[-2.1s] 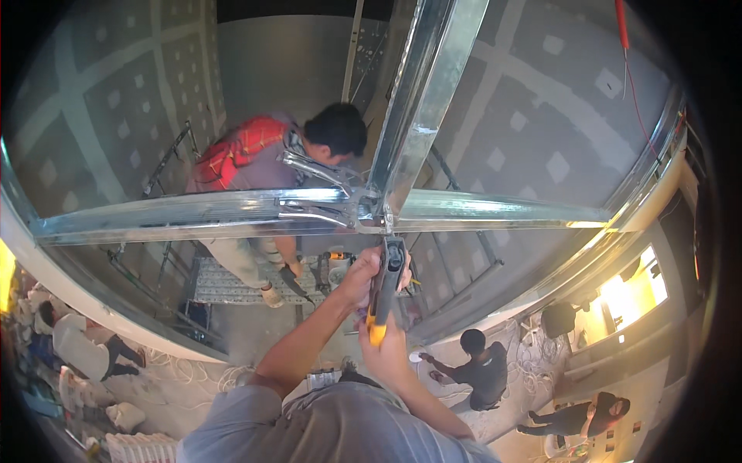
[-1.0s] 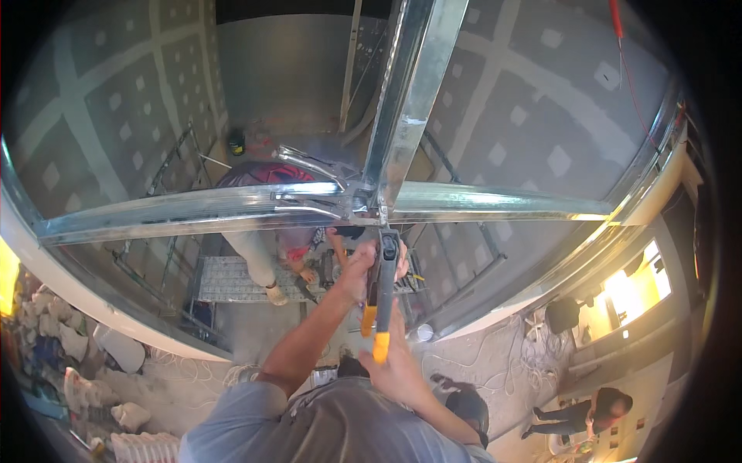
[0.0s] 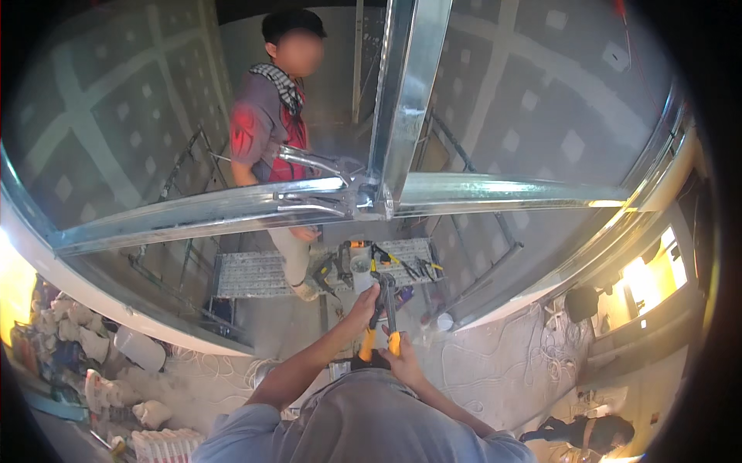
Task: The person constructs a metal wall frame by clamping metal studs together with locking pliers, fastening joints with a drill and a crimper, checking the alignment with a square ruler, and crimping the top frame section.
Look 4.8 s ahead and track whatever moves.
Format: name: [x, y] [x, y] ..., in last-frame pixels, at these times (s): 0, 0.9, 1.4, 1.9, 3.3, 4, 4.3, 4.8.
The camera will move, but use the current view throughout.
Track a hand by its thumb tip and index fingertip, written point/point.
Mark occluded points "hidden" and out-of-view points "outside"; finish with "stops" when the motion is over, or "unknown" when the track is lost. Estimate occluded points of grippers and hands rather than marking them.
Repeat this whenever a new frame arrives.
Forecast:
hand riveter with yellow grips: [384, 313] [346, 274] hidden hidden hidden hidden hidden hidden
silver locking C-clamp pliers: [325, 204] [325, 204] [321, 205] [311, 209] [313, 204] [377, 250] [553, 126] hidden
left hand: [374, 285]/[387, 294] [271, 255]/[267, 249] [284, 198]/[287, 195] [281, 202]/[286, 197] [334, 158]/[339, 154] [363, 274]/[352, 238] [264, 284]/[270, 260] [248, 262]/[251, 244]
right hand: [380, 349]/[382, 338] [336, 270]/[335, 266] [311, 289]/[307, 283] [306, 203]/[280, 205] [305, 232]/[283, 216] [397, 302]/[415, 243] [532, 147]/[526, 121] unknown

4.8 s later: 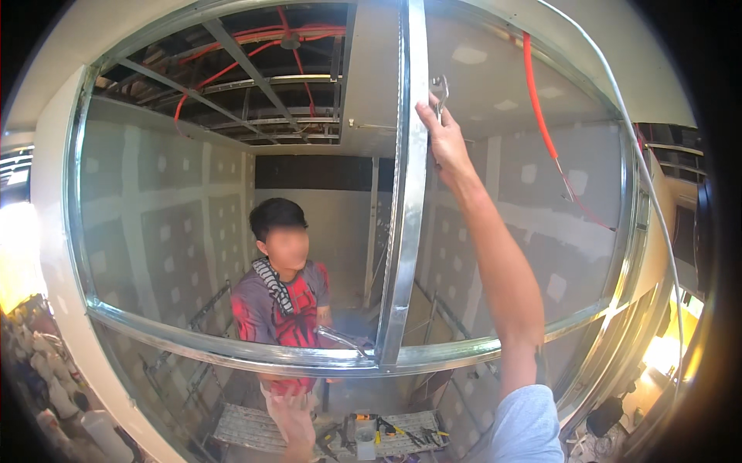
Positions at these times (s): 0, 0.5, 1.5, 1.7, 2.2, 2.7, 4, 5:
silver locking C-clamp pliers: [439, 104] [443, 99] [445, 99] [487, 163] [339, 450] [316, 440] [284, 430] [319, 454]
left hand: [271, 401]/[273, 390] [269, 382]/[280, 363] [270, 382]/[289, 359] [263, 386]/[282, 363] [328, 437]/[335, 431] [295, 422]/[304, 425] [284, 424]/[283, 419] [315, 458]/[306, 449]
right hand: [422, 104]/[424, 96] [423, 98]/[426, 90] [430, 103]/[437, 101] [482, 197]/[475, 162] [342, 460]/[334, 452] [329, 445]/[324, 433] [318, 446]/[322, 442] outside

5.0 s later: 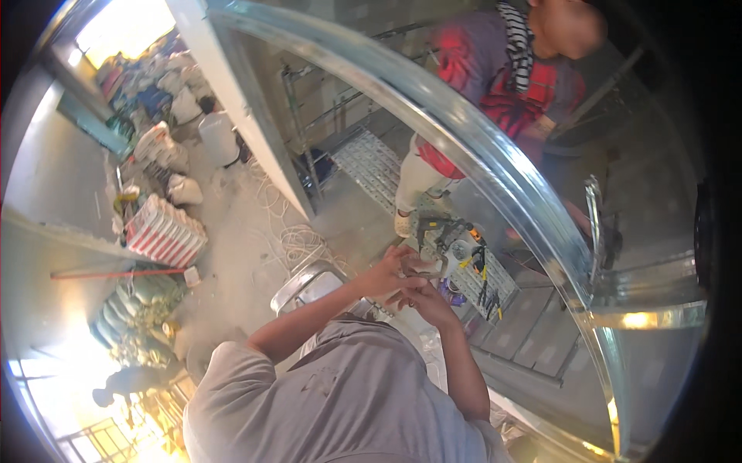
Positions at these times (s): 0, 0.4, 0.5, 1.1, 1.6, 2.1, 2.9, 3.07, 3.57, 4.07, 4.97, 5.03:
silver locking C-clamp pliers: [420, 269] [424, 306] [423, 298] [427, 285] [431, 287] [524, 287] hidden hidden hidden hidden hidden hidden
left hand: [412, 275]/[413, 254] [326, 278]/[307, 271] [327, 277]/[307, 271] [327, 280]/[307, 275] [328, 278]/[309, 273] [353, 270]/[354, 261] unknown
right hand: [406, 287]/[400, 284] [436, 318]/[441, 320] [437, 311]/[442, 316] [429, 299]/[432, 305] [431, 305]/[433, 310] [539, 392]/[538, 342] unknown

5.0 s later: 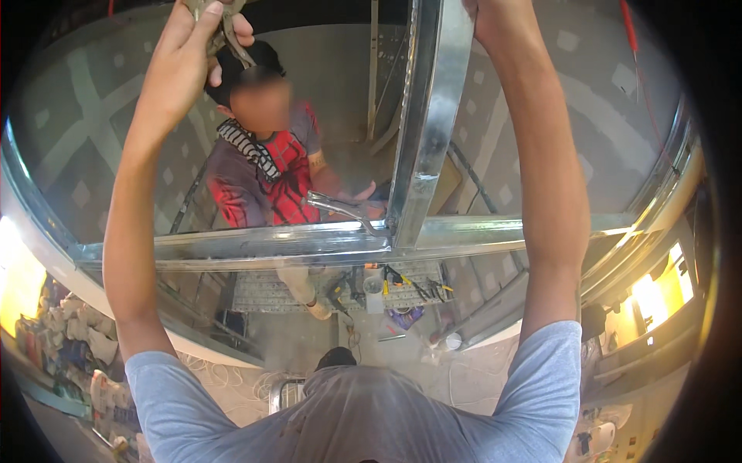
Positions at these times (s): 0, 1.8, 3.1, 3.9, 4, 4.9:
silver locking C-clamp pliers: [223, 28] [297, 287] [311, 348] hidden hidden hidden
left hand: outside [296, 269]/[300, 240] [314, 370]/[320, 357] unknown

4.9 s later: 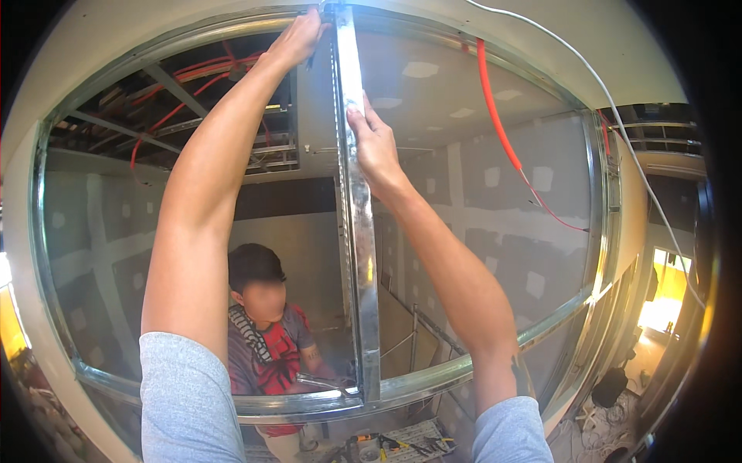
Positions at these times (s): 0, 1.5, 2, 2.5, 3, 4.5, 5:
silver locking C-clamp pliers: [315, 29] outside outside outside outside outside outside
left hand: [327, 25]/[314, 17] outside outside outside outside outside outside

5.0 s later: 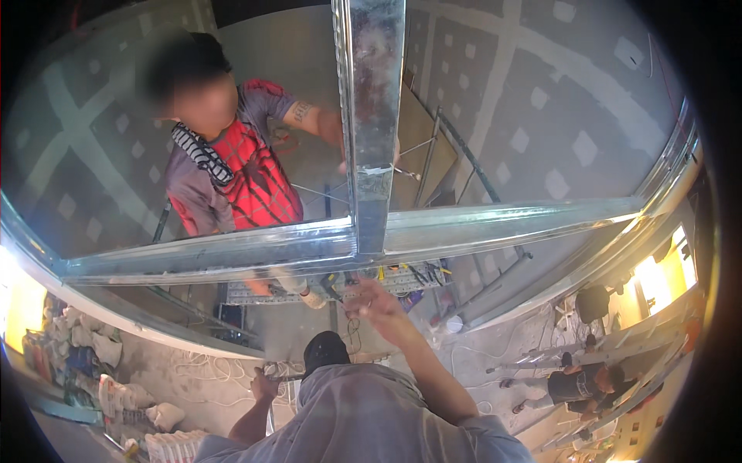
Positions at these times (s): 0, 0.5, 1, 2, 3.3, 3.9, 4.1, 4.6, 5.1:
right hand: [361, 310]/[357, 282] [357, 281]/[360, 242] [356, 299]/[358, 268] [384, 309]/[379, 304] [354, 321]/[356, 309] [349, 317]/[354, 304] [347, 317]/[353, 311] [362, 329]/[364, 314] [353, 287]/[364, 271]

